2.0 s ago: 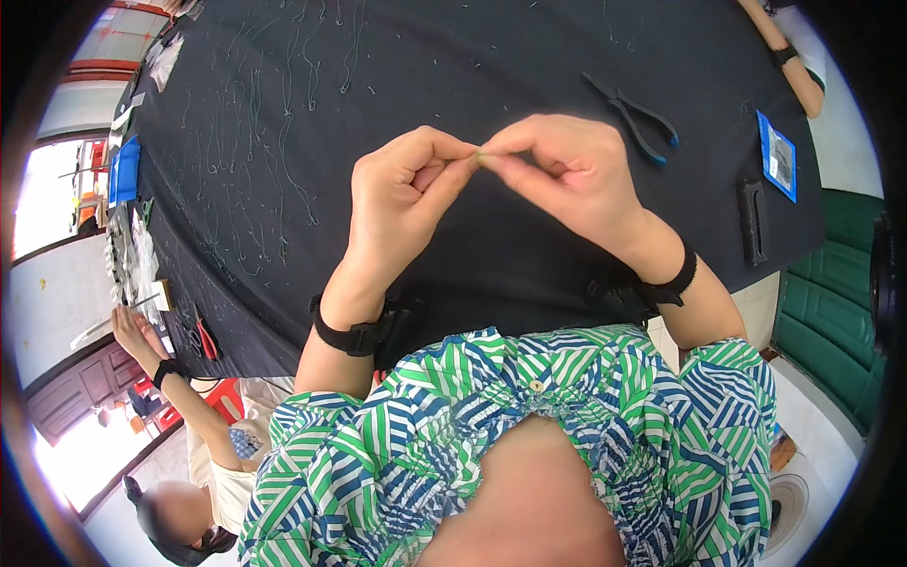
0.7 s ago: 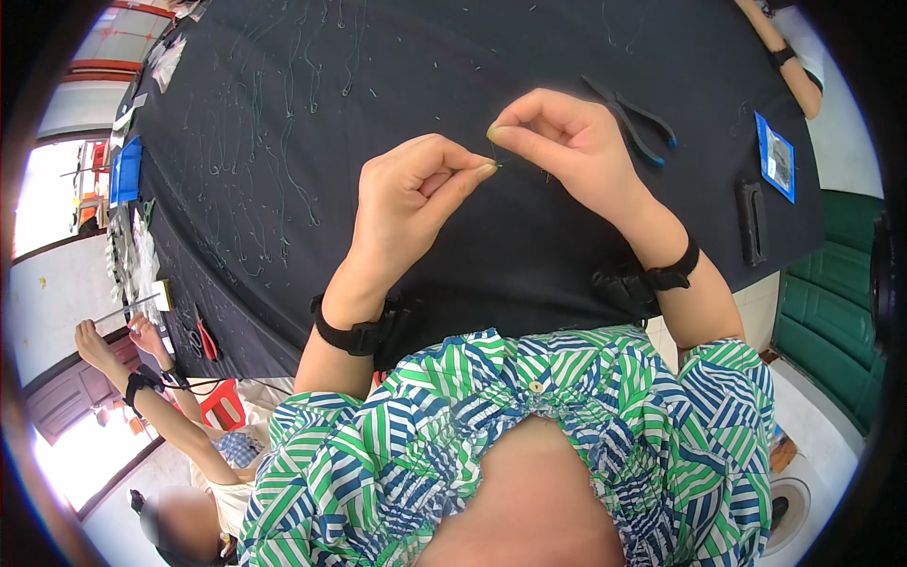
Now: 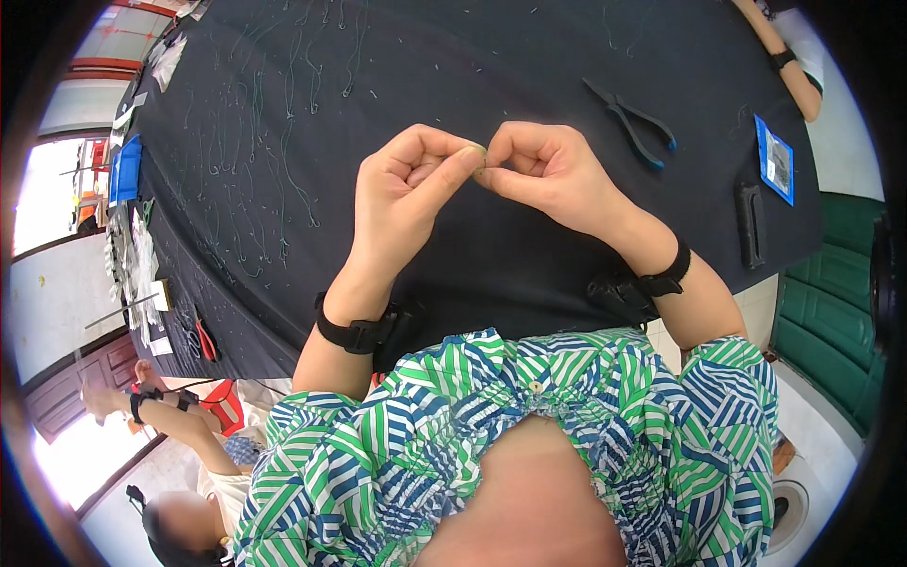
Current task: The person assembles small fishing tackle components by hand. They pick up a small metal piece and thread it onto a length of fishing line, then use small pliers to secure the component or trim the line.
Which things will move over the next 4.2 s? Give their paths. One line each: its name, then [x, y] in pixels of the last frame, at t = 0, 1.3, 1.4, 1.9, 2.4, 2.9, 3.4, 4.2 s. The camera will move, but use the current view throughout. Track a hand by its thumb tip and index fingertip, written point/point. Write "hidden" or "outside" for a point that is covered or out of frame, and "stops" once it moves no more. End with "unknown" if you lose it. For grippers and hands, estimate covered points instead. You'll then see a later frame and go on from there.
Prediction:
green fishing line with metal fitting: [480, 164] [475, 150] [470, 162] [460, 180] [467, 154] [474, 150] [458, 199] [462, 151]
left hand: [470, 153]/[471, 151] [458, 140]/[467, 140] [451, 135]/[460, 135] [440, 128]/[450, 132] [451, 133]/[461, 138] [455, 135]/[467, 139] [445, 131]/[453, 137] [441, 133]/[453, 135]
right hand: [488, 175]/[496, 181] [495, 168]/[502, 160] [492, 185]/[497, 178] [492, 191]/[498, 186] [487, 178]/[496, 161] [495, 163]/[504, 160] [486, 222]/[491, 214] [477, 160]/[474, 165]

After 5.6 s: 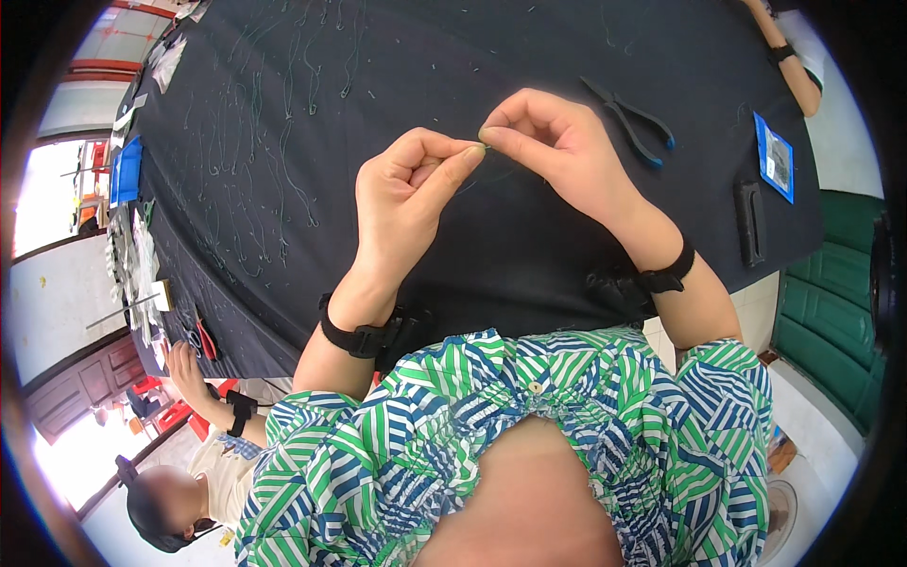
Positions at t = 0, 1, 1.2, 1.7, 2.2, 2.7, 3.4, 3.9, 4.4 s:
black pliers with blue-tipped handles: [621, 109] [621, 109] [621, 109] [621, 109] [621, 109] [592, 75] [502, 134] stops
green fishing line with metal fitting: [485, 150] [493, 152] [480, 152] [436, 170] [431, 166] [422, 131] [433, 134] stops
left hand: [472, 154]/[469, 152] [477, 156]/[474, 157] [468, 148]/[462, 147] [413, 126]/[424, 133] [406, 127]/[416, 133] [405, 123]/[411, 132] [421, 128]/[420, 134] stops
right hand: [493, 141]/[494, 140] [498, 141]/[499, 132] [481, 147]/[482, 153] [480, 239]/[484, 236] [609, 121]/[633, 111] [601, 97]/[610, 96] [533, 164]/[545, 145] [521, 162]/[538, 146] [525, 160]/[541, 144]

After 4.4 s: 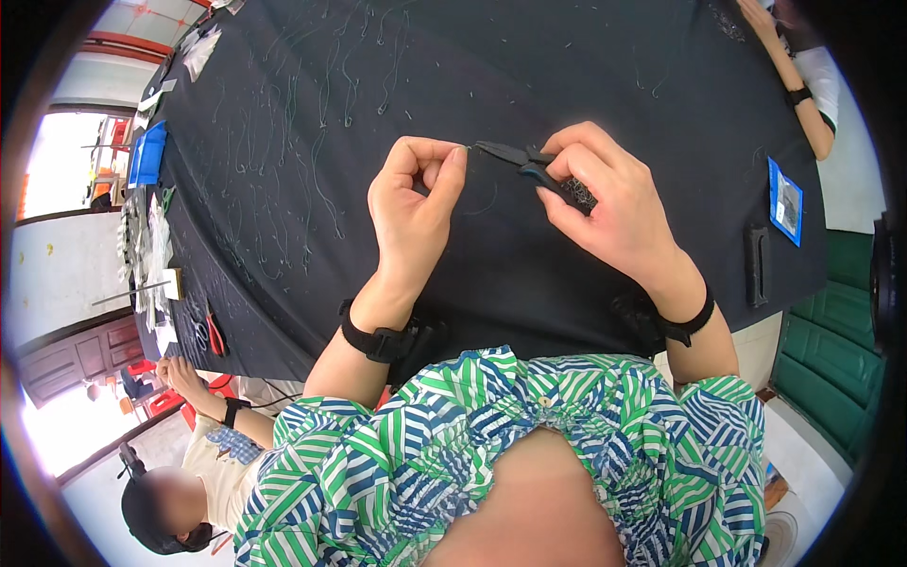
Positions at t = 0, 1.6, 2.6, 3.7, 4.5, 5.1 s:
black pliers with blue-tipped handles: [534, 164] [709, 113] [639, 146] stops
green fishing line with metal fitting: [471, 156] [503, 96] [530, 154] [538, 144] [545, 142] [551, 143]
left hand: [460, 154]/[455, 158] [403, 131]/[410, 138] [495, 185]/[490, 180] [510, 209]/[502, 195] [509, 206]/[501, 200] [516, 205]/[506, 208]
right hand: [554, 194]/[571, 181] [706, 121]/[716, 120] [632, 149]/[642, 130] [535, 206]/[543, 203] stops

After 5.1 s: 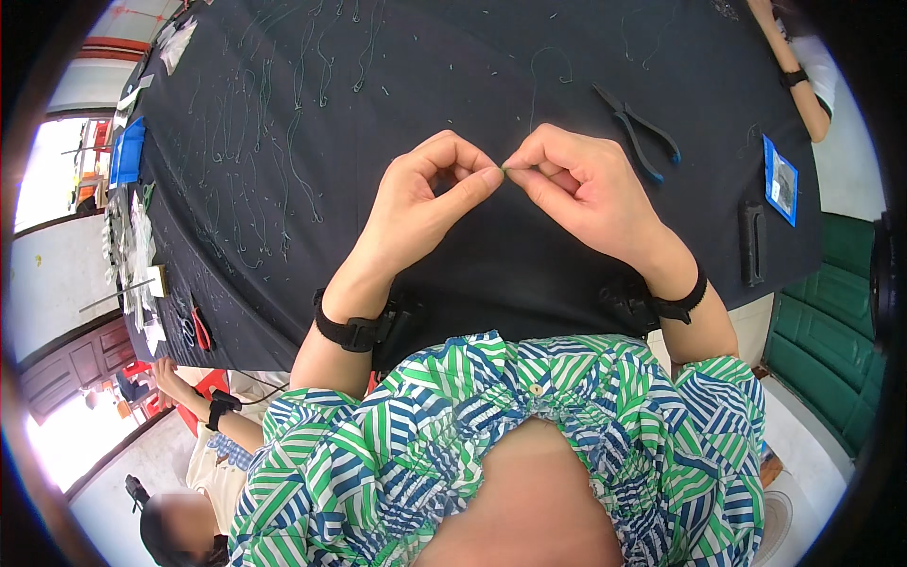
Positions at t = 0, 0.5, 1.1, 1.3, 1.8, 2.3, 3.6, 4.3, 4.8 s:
green fishing line with metal fitting: [533, 113] [529, 114] [548, 122] [551, 111] [573, 120] [583, 146] [504, 172] [513, 167] [518, 168]
left hand: [496, 179]/[487, 181] [490, 178]/[481, 172] [484, 165]/[477, 165] [484, 155]/[478, 162] [492, 154]/[488, 160] [499, 154]/[507, 161] [492, 168]/[483, 175] [495, 168]/[495, 172] [499, 162]/[501, 159]
right hand: [524, 180]/[528, 173] [527, 174]/[530, 165] [604, 94]/[604, 85] [630, 77]/[636, 67] [653, 102]/[665, 84] [614, 143]/[624, 127] [521, 186]/[516, 158] [535, 179]/[540, 168] [542, 175]/[546, 169]

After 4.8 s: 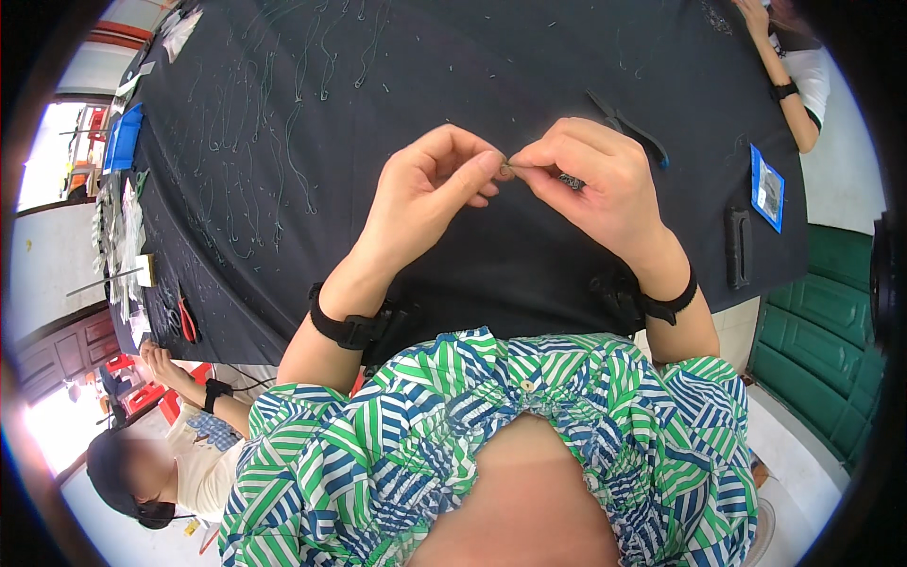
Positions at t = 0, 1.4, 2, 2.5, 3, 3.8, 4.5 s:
green fishing line with metal fitting: [507, 164] [520, 175] [533, 142] [147, 235] [186, 262] hidden hidden
left hand: [489, 157]/[491, 156] [510, 185]/[504, 180] [455, 173]/[447, 172] [129, 222]/[134, 226] [176, 271]/[179, 273] [187, 241]/[188, 244] [515, 228]/[519, 217]
right hand: [531, 172]/[534, 165] [541, 178]/[542, 171] [627, 123]/[631, 124] [595, 140]/[598, 138] [593, 137]/[594, 136] [620, 125]/[625, 124] [648, 89]/[643, 67]

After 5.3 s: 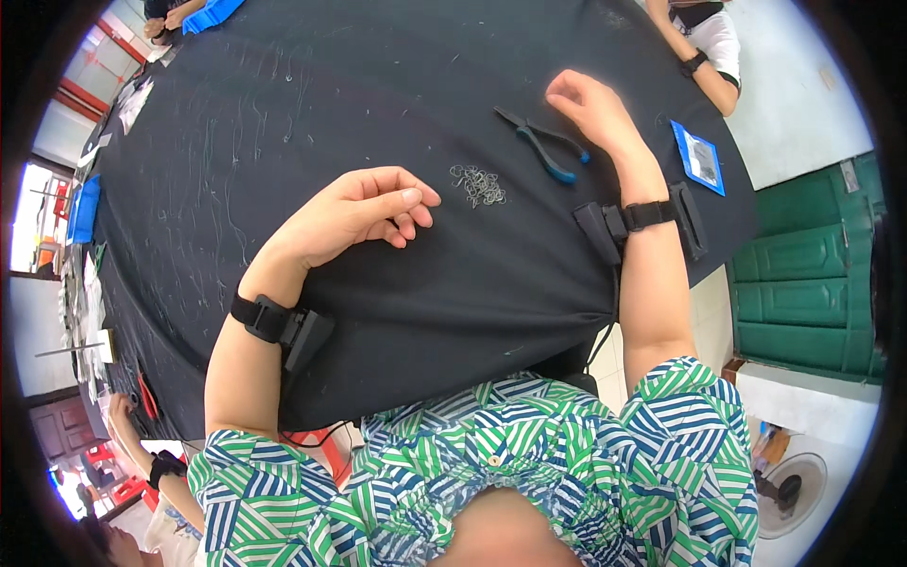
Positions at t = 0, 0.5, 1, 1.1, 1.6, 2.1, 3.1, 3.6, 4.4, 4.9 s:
green fishing line: [546, 88] [471, 117] [425, 161] [426, 161] [413, 166] [454, 200] [426, 163] [430, 172] [402, 151] [409, 155]
left hand: [417, 191]/[433, 203] [409, 173]/[422, 166] [413, 173]/[418, 163] [418, 175]/[419, 163] [389, 150]/[394, 147] [409, 165]/[416, 151] [383, 165]/[402, 141] [412, 170]/[419, 180] [385, 154]/[386, 166] [391, 157]/[401, 164]
right hand: [553, 98]/[552, 92] [477, 116]/[475, 117] [430, 162]/[424, 180] [427, 165]/[423, 183] [427, 178]/[423, 179] [447, 153]/[448, 148] [443, 169]/[439, 163] [440, 174]/[448, 174] [503, 168]/[505, 163] [470, 180]/[472, 175]

